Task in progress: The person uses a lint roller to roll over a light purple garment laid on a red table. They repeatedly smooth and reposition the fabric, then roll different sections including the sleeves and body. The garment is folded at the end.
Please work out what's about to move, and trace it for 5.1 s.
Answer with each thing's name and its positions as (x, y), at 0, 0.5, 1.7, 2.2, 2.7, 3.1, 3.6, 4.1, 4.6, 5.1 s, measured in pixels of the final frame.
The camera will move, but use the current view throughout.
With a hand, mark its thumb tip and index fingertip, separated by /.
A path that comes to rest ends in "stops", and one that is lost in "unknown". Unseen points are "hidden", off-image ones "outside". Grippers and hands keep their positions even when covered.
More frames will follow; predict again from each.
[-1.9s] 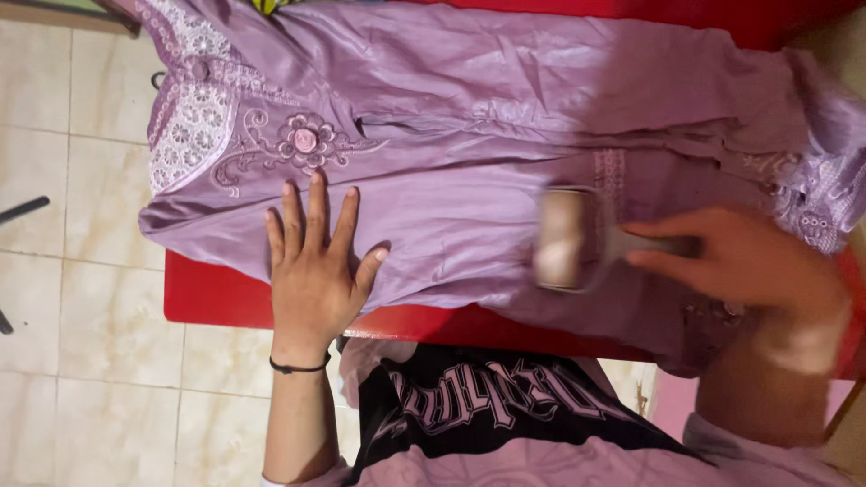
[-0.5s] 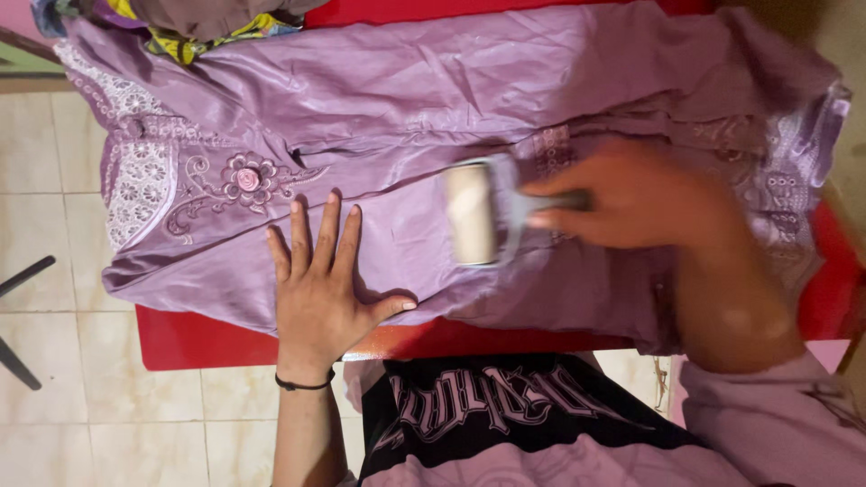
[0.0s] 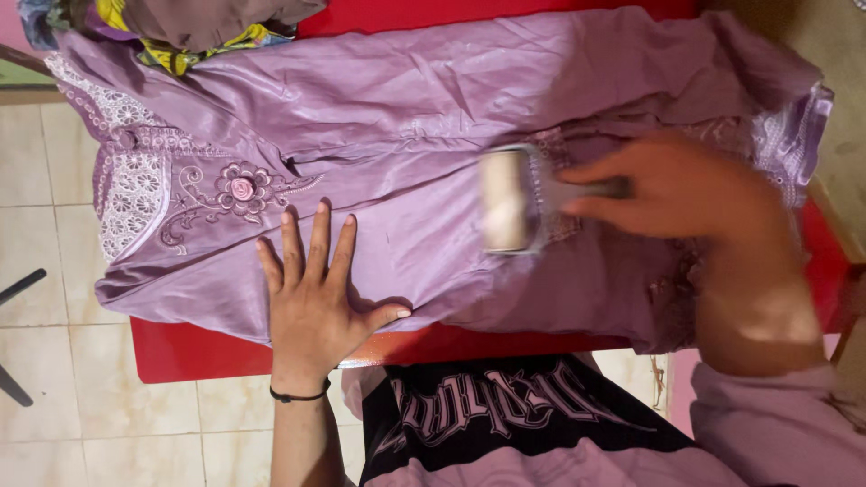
gray lint roller: (536, 198) (568, 186) (549, 173) (543, 173) (613, 166) (600, 203) (585, 192) (496, 210) (393, 225) (266, 263)
left hand: (411, 305)/(348, 219) (408, 308)/(346, 218) (403, 301)/(339, 215) (401, 301)/(337, 215) (394, 297)/(336, 217) (396, 298)/(339, 223) (397, 306)/(334, 221) (325, 316)/(226, 258) (277, 321)/(192, 274) (240, 329)/(156, 282)
right hand: (579, 217)/(565, 183) (614, 205)/(601, 171) (593, 194)/(579, 153) (590, 195)/(577, 156) (638, 197)/(636, 151) (636, 223)/(619, 186) (620, 212)/(604, 177) (522, 230)/(510, 194) (434, 242)/(424, 211) (314, 270)/(309, 251)

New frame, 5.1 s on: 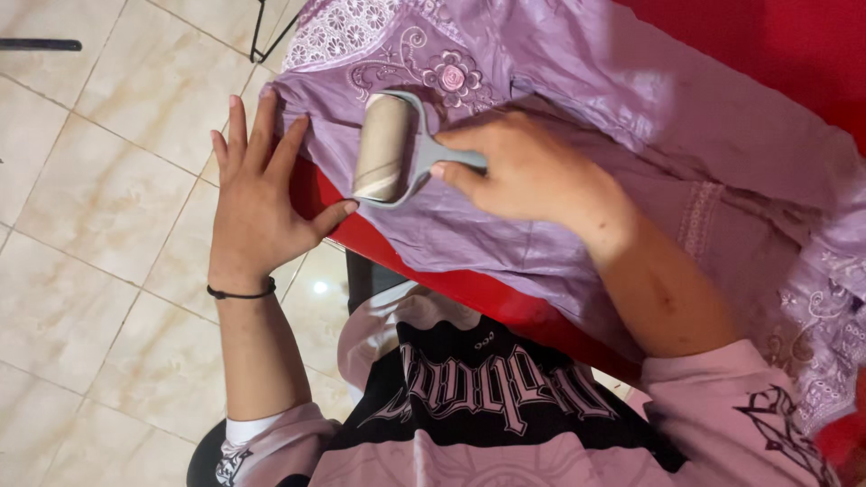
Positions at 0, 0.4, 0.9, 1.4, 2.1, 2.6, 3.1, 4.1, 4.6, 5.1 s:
gray lint roller: (411, 152) (453, 182) (471, 200) (488, 192) (604, 249) (580, 236) (542, 230) (687, 297) (759, 281) (695, 201)
left hand: (353, 206)/(301, 123) (242, 152)/(226, 126) (249, 143)/(231, 115) (285, 135)/(284, 118) (374, 161)/(372, 122) (417, 175)/(405, 128) (459, 208)/(440, 134) (584, 273)/(621, 207) (583, 273)/(623, 205) (578, 280)/(615, 212)
right hand: (458, 178)/(452, 159) (479, 205)/(469, 180) (490, 222)/(476, 188) (526, 223)/(520, 193) (624, 273)/(615, 239) (614, 268)/(596, 233) (590, 264)/(574, 230) (737, 321)/(722, 312) (809, 313)/(815, 314) (763, 224)/(769, 226)

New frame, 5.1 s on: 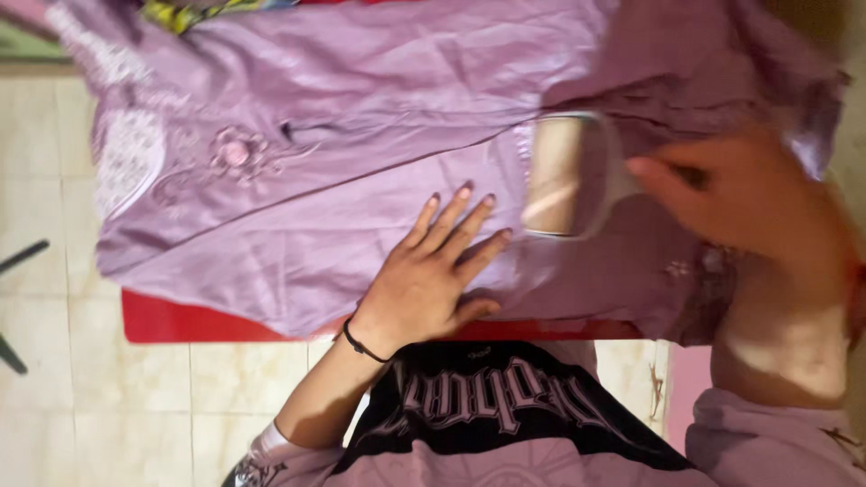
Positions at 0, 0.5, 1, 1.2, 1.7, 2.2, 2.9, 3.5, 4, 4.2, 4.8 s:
gray lint roller: (593, 176) (439, 184) (312, 208) (234, 204) (214, 205) (241, 208) (317, 225) (380, 230) (516, 235) (471, 226) (594, 237)
left hand: (495, 307)/(503, 233) (298, 300)/(231, 251) (203, 310)/(120, 283) (218, 296)/(110, 278) (224, 298)/(102, 282) (233, 294)/(103, 278) (213, 288)/(138, 263) (303, 270)/(280, 222) (336, 271)/(309, 218) (376, 277)/(356, 217) (473, 293)/(457, 213)
right hand: (657, 182)/(669, 175) (461, 177)/(486, 173) (320, 201)/(365, 207) (238, 204)/(288, 206) (214, 207)/(269, 207) (240, 208)/(300, 216) (342, 229)/(369, 231) (414, 233)/(454, 241) (528, 239)/(565, 244) (505, 230)/(543, 232) (625, 249)/(644, 254)

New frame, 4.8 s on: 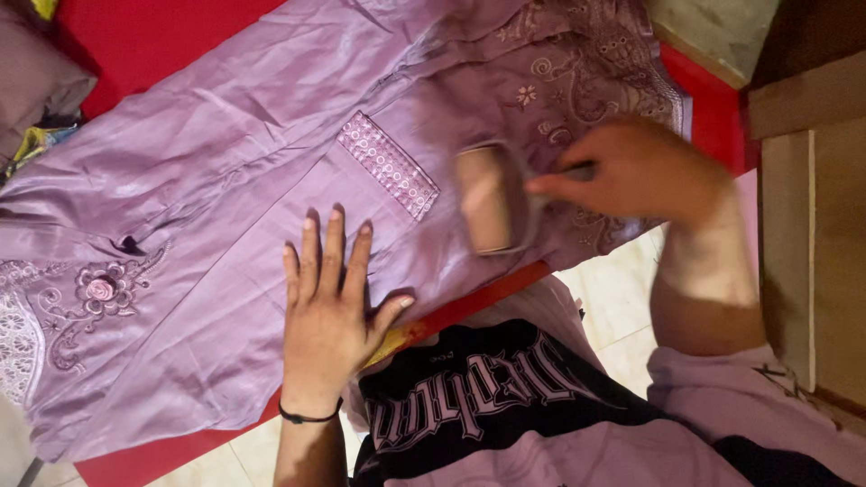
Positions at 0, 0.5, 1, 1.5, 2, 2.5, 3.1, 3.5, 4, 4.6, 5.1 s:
gray lint roller: (514, 193) (535, 186) (539, 16) outside hidden hidden hidden outside stops
light purple embroidered garment: (325, 183) (325, 183) (325, 183) (325, 183) (325, 183) (325, 183) (341, 99) (337, 121) (342, 109) (352, 101) (358, 99)
left hand: (410, 296)/(361, 227) (413, 283)/(381, 208) (387, 160)/(379, 94) outside unknown
right hand: (542, 195)/(570, 190) (568, 183)/(592, 170) (566, 70)/(576, 39) outside unknown

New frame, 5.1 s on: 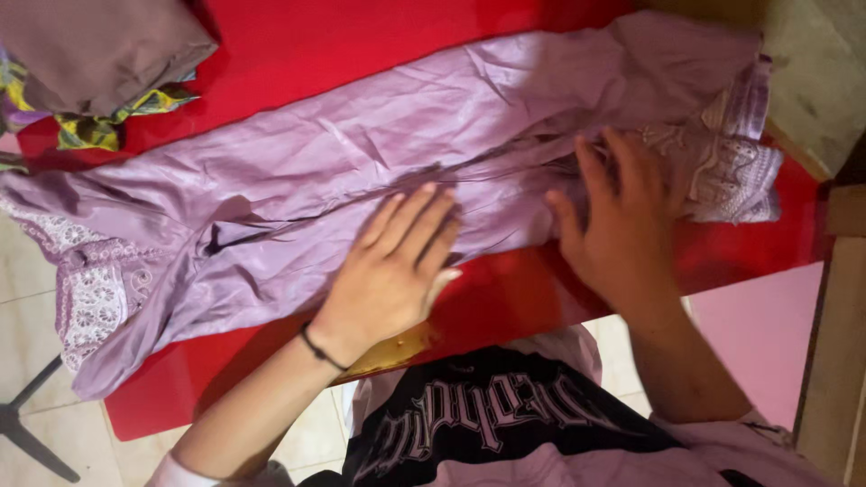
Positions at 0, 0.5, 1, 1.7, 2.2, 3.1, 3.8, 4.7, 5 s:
gray lint roller: outside outside outside outside outside outside outside (464, 24) (359, 272)
light purple embroidered garment: (399, 176) (399, 176) (403, 173) (397, 197) (380, 216) (398, 232) (432, 212) stops
left hand: (447, 276)/(446, 216) (480, 249)/(470, 206) (479, 256)/(465, 192) (476, 256)/(458, 181) (272, 375)/(234, 344) (141, 380)/(105, 352) (253, 294)/(196, 231) (408, 130)/(404, 95) (189, 362)/(170, 348)
right hand: (569, 189)/(593, 144) (564, 185)/(623, 89) (572, 171)/(622, 111) (501, 226)/(513, 147) (455, 274)/(451, 204) (299, 338)/(261, 276) (331, 210)/(303, 145) (502, 63)/(500, 26) (389, 288)/(354, 256)

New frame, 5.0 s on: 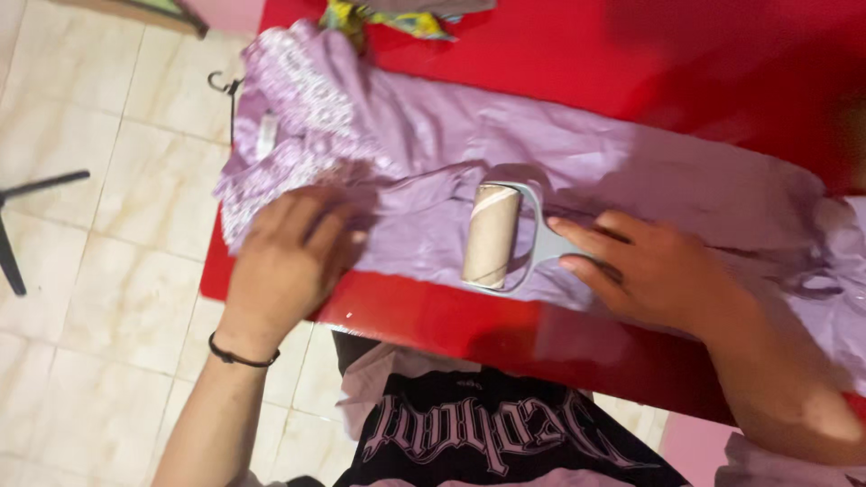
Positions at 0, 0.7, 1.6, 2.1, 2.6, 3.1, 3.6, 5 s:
gray lint roller: (525, 239) (395, 226) (463, 252) (527, 250) (554, 248) (582, 266) (596, 271) (731, 298)
light purple embroidered garment: (575, 210) (553, 205) (576, 212) stops
left hand: (369, 237)/(360, 216) (252, 241)/(244, 229) (262, 240)/(264, 224) (346, 244)/(347, 206) (406, 234)/(406, 178) (460, 244)/(464, 180) (522, 259)/(539, 194) (629, 302)/(671, 241)
right hand: (572, 267)/(559, 222) (391, 250)/(379, 207) (472, 277)/(453, 230) (548, 281)/(539, 237) (586, 288)/(580, 245) (638, 312)/(631, 267) (664, 314)/(645, 265) (820, 348)/(810, 306)

